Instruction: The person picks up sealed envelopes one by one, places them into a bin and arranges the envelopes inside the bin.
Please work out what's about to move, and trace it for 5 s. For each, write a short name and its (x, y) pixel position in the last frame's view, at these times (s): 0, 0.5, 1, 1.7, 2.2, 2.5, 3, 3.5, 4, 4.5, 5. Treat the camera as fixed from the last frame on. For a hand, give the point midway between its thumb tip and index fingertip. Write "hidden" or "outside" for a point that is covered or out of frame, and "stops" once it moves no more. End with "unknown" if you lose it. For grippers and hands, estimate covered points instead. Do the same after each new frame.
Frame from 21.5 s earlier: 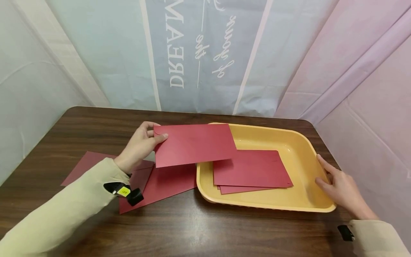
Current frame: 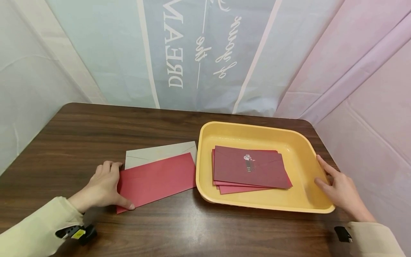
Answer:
plain red envelope: (158, 181) (157, 181) (157, 180) (156, 177) (153, 169) (156, 167) (155, 162) (152, 153) (151, 142) (152, 139) (153, 136)
left hand: (128, 187) (124, 185) (123, 179) (121, 171) (120, 166) (123, 163) (122, 155) (118, 145) (115, 134) (115, 129) (115, 127)

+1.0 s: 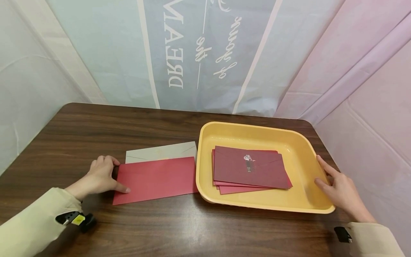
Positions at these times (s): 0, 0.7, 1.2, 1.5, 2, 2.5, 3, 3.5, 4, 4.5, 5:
plain red envelope: (157, 180) (156, 177) (154, 169) (156, 167) (155, 162) (152, 153) (151, 142) (152, 139) (153, 136) (168, 136) (203, 141)
left hand: (123, 179) (121, 171) (120, 166) (123, 163) (122, 155) (118, 146) (115, 134) (116, 129) (115, 127) (132, 127) (170, 130)

